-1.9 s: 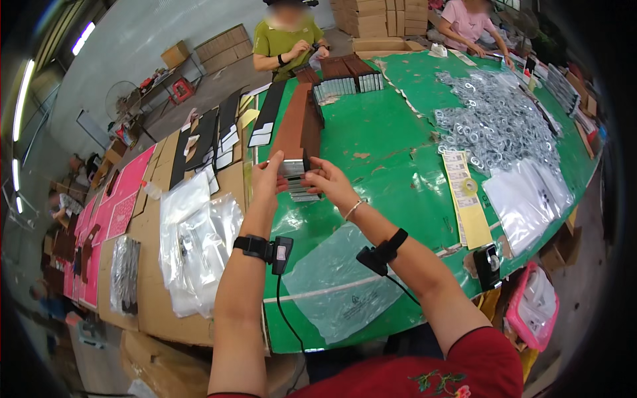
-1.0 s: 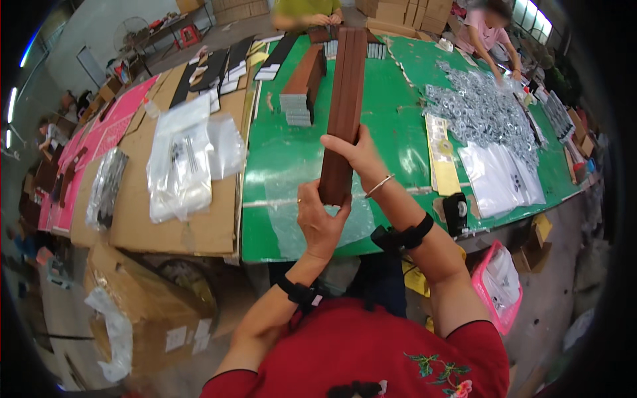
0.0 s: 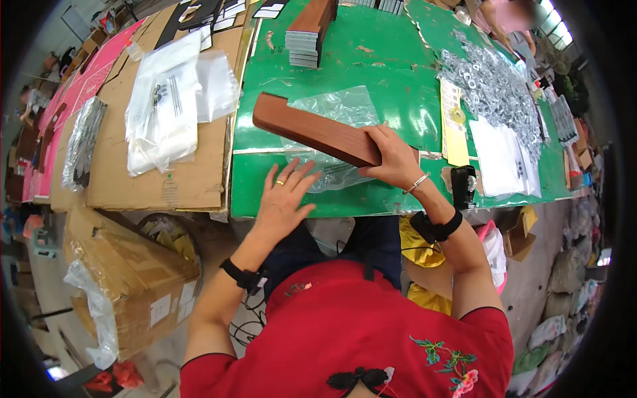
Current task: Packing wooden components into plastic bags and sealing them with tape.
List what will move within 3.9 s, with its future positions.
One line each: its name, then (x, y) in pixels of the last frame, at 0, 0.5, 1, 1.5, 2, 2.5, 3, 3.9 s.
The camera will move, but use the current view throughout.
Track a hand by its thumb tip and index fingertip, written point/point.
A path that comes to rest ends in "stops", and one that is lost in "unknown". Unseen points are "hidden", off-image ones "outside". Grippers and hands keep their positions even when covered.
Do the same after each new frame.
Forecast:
brown wooden leg panel (labelled): (320, 130) (319, 142) (329, 168) (315, 167) (311, 165) (322, 145) (419, 133) (424, 141)
brown wooden leg panel: (318, 138) (319, 163) (324, 185) (322, 174) (322, 169) (322, 165) (335, 170) (332, 144)
left hand: (312, 203)/(318, 173) (315, 189)/(314, 185) (308, 145)/(308, 144) (208, 158)/(211, 151) (267, 197)/(272, 191) (309, 197)/(318, 182) (314, 196)/(328, 166) (294, 144)/(307, 127)
right hand: (362, 172)/(362, 132) (355, 173)/(355, 134) (381, 207)/(374, 165) (356, 185)/(349, 153) (352, 184)/(343, 150) (357, 175)/(357, 134) (407, 187)/(421, 157) (420, 194)/(415, 168)

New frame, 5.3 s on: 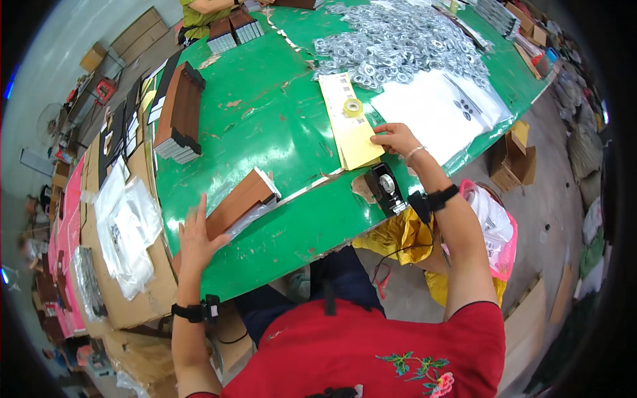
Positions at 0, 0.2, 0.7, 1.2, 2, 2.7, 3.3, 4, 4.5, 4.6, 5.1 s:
white barcode sticker: hidden hidden (355, 139) (355, 135) (339, 117) (248, 237) (218, 220) (220, 226) stops
left hand: (225, 239)/(206, 204) (280, 195)/(273, 165) (353, 146)/(352, 137) (363, 138)/(357, 136) (330, 110)/(333, 113) (268, 255)/(245, 232) (219, 220)/(204, 202) (222, 230)/(206, 209) (203, 225)/(177, 206) (162, 231)/(144, 225) (144, 225)/(144, 229)
right hand: (371, 140)/(372, 138) (371, 141)/(370, 142) (359, 145)/(363, 147) (366, 146)/(364, 143) (370, 147)/(364, 132) (268, 222)/(272, 233) (227, 210)/(246, 208) (248, 187)/(244, 187) (243, 174)/(248, 168) (238, 178)/(237, 172) (221, 216)/(218, 212)

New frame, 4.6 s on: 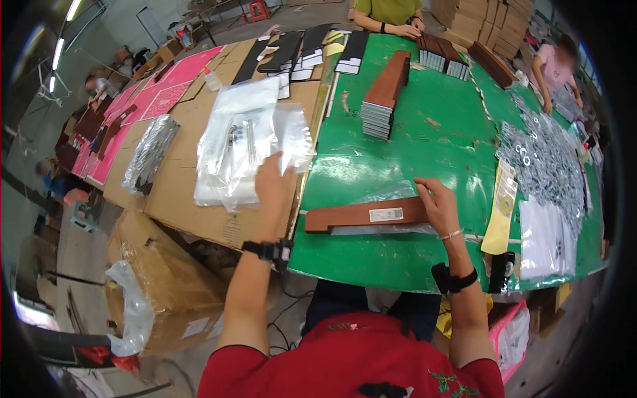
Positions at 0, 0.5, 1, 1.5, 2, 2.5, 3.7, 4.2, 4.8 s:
large clear printed plastic bag: (239, 147) (244, 145) (276, 141) (285, 136) (305, 131) (327, 143) (319, 144) (316, 148) (320, 157)
large clear printed plastic bag: hidden hidden hidden hidden (276, 149) (294, 141) (301, 139) (298, 140) (301, 145)
left hand: (294, 171)/(279, 152) (270, 151)/(266, 154) (275, 135)/(277, 143) (276, 142)/(279, 150) (270, 157)/(255, 144) (288, 143)/(284, 136) (327, 161)/(322, 134) (316, 159)/(305, 148) (314, 143)/(307, 138)
right hand: (418, 187)/(416, 181) (389, 206)/(385, 201) (326, 205)/(323, 199) (314, 155)/(314, 166) (355, 123)/(350, 122) (372, 176)/(383, 173) (356, 184)/(354, 169) (356, 176)/(358, 160) (367, 168)/(372, 158)

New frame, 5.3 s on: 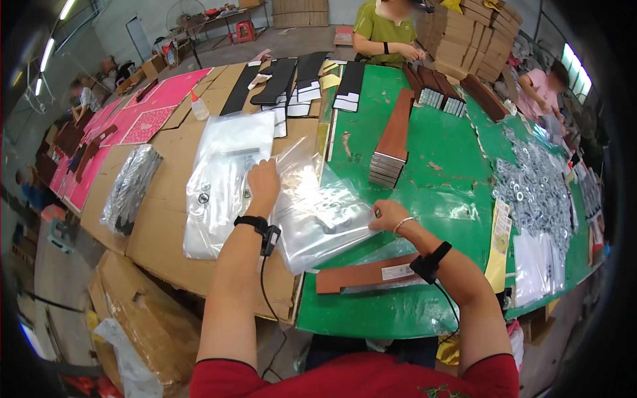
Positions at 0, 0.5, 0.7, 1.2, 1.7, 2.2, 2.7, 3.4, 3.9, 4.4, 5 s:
large clear printed plastic bag: (320, 211) (299, 117) (325, 186) (313, 176) (301, 137) (329, 196) (359, 170) (385, 191) (428, 266) (413, 284) (414, 277)
large clear printed plastic bag: (304, 194) (282, 127) (288, 177) (283, 177) (285, 126) (292, 190) (271, 167) (305, 181) stops
left hand: (275, 176)/(268, 165) (242, 101)/(241, 91) (298, 216)/(302, 207) (301, 198)/(300, 193) (248, 84)/(253, 78) (328, 231)/(319, 231) (217, 132)/(233, 137) (381, 230)/(366, 195) (333, 223)/(322, 203) (340, 233)/(323, 220) (336, 224)/(334, 228)
right hand: (371, 224)/(373, 213) (370, 158)/(368, 149) (361, 234)/(359, 226) (364, 230)/(361, 220) (375, 230)/(366, 221) (337, 208)/(338, 213) (403, 108)/(390, 118) (381, 204)/(390, 209) (479, 263)/(462, 260) (464, 324)/(459, 325) (458, 329)/(454, 330)

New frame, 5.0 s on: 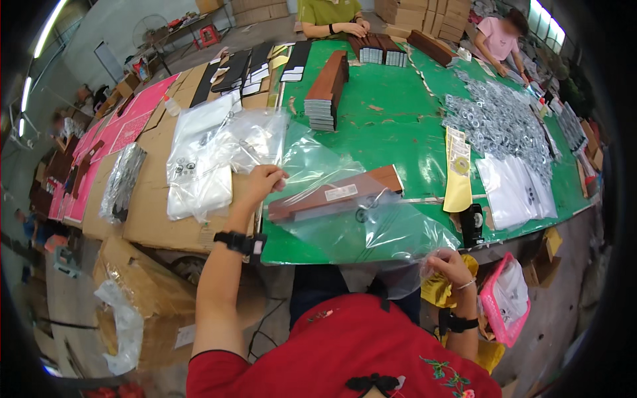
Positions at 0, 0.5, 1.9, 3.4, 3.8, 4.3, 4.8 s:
brown wooden leg panel (labelled): (335, 194) (335, 194) (328, 198) (338, 221) (360, 165) (356, 246) (360, 239)
brown wooden leg panel: (336, 207) (336, 207) (330, 211) (337, 214) (365, 158) (360, 240) (355, 245)
small clear plastic sheet: (336, 209) (336, 209) (338, 211) (333, 215) (383, 165) (371, 238) (360, 249)
white barcode sticker: (341, 192) (341, 192) (337, 195) hidden (381, 189) (374, 263) (364, 242)
large clear printed plastic bag: (363, 209) (372, 242) (290, 290) (331, 268) (246, 208) (283, 150) (299, 160)
left hand: (281, 175)/(281, 180) (328, 270)/(327, 257) (285, 283)/(299, 254) (288, 252)/(263, 230) (198, 205)/(186, 177) (257, 126)/(237, 108) (312, 175)/(298, 143)
right hand: (430, 258)/(428, 261) (338, 262)/(341, 265) (347, 176)/(355, 165) (363, 225)/(350, 198) (393, 201)/(396, 167) (384, 274)/(374, 244) (373, 255)/(369, 234)

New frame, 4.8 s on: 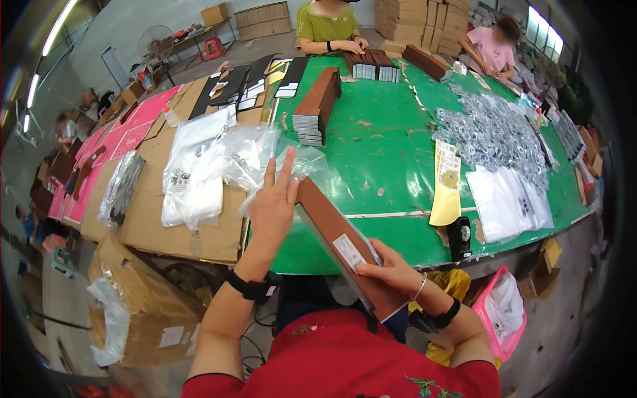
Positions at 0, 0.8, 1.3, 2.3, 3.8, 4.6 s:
brown wooden leg panel (labelled): (345, 249) (341, 189) (332, 166) (335, 191) (324, 201) (317, 200)
brown wooden leg panel: (340, 255) (349, 189) (327, 170) (328, 193) (322, 213) (317, 212)
small clear plastic sheet: (345, 259) (347, 208) hidden hidden (329, 217) (317, 215)
white barcode sticker: (348, 251) (340, 211) (348, 213) hidden (320, 198) hidden
large clear printed plastic bag: (289, 169) (341, 153) (321, 126) (335, 197) (342, 204) (334, 201)
left hand: (300, 183)/(288, 152) (396, 284)/(397, 277) (301, 182)/(273, 129) (346, 231)/(337, 209) (317, 251)/(326, 248) (237, 223)/(244, 204)
right hand: (358, 265)/(356, 245) (333, 249)/(334, 227) (339, 224)/(349, 189) (356, 260)/(355, 235) (418, 221)/(428, 206) (417, 191)/(411, 197)

